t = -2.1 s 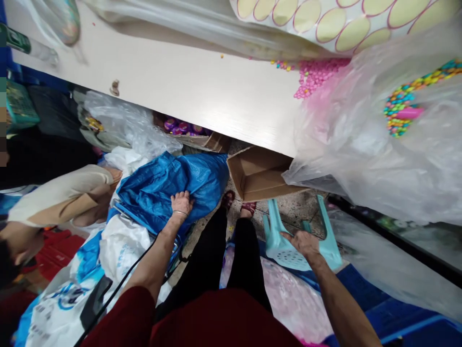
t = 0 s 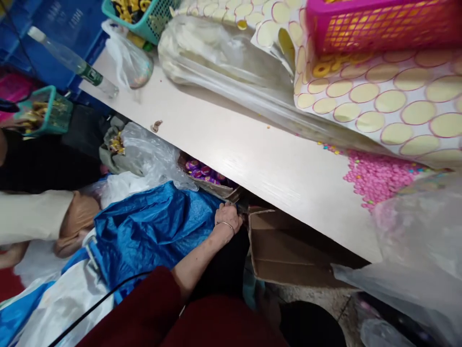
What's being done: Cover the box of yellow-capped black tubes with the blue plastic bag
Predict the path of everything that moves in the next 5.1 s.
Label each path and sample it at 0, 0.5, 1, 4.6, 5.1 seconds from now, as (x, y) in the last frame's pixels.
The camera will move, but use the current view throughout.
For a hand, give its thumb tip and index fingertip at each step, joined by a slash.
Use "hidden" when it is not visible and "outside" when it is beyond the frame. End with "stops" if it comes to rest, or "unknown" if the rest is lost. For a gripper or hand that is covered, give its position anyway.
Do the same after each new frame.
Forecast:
open empty cardboard box: (296, 251) (296, 251) (294, 250) (361, 276) (361, 276)
clear plastic bag with colorful beads: (419, 246) (419, 246) (419, 246) outside outside
left hand: (239, 214)/(235, 211) (243, 208)/(241, 209) (270, 251)/(263, 219) (377, 249)/(431, 223) outside

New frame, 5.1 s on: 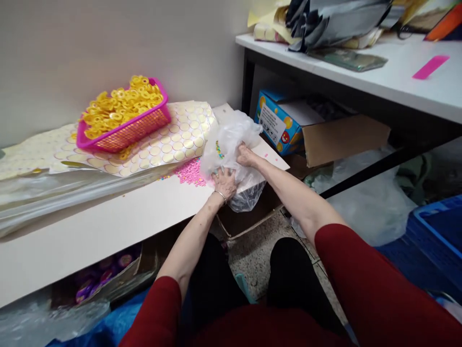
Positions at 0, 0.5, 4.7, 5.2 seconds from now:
clear plastic bag with colorful beads: (232, 154) (233, 135) (314, 170) (314, 170)
blue crate of black parts: (440, 236) (440, 236) outside outside
left hand: (240, 180)/(235, 171) (235, 163)/(235, 156) unknown

